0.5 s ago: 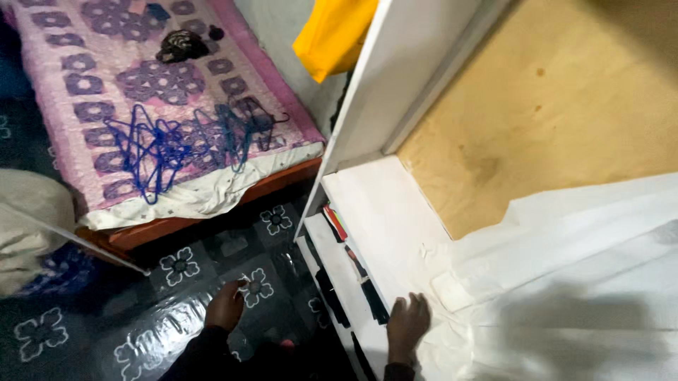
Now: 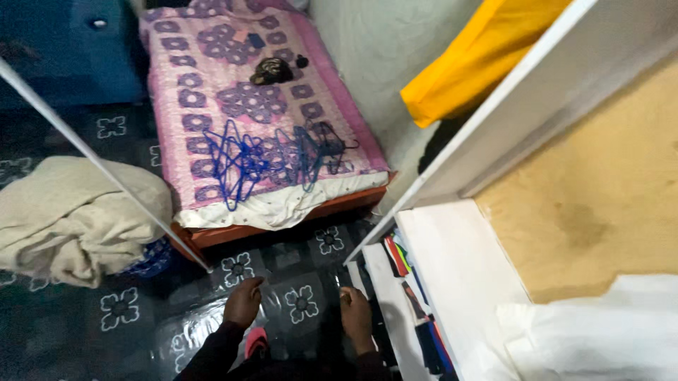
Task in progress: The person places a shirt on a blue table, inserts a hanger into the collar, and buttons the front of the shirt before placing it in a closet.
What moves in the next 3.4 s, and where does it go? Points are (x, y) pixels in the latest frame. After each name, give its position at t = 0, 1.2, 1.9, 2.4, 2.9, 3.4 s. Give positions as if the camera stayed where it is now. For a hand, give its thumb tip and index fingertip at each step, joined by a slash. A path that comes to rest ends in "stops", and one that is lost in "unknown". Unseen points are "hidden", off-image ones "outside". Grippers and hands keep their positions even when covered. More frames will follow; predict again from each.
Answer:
left hand: (258, 291)/(261, 278) outside outside outside outside outside
right hand: (344, 294)/(344, 288) outside outside outside outside outside

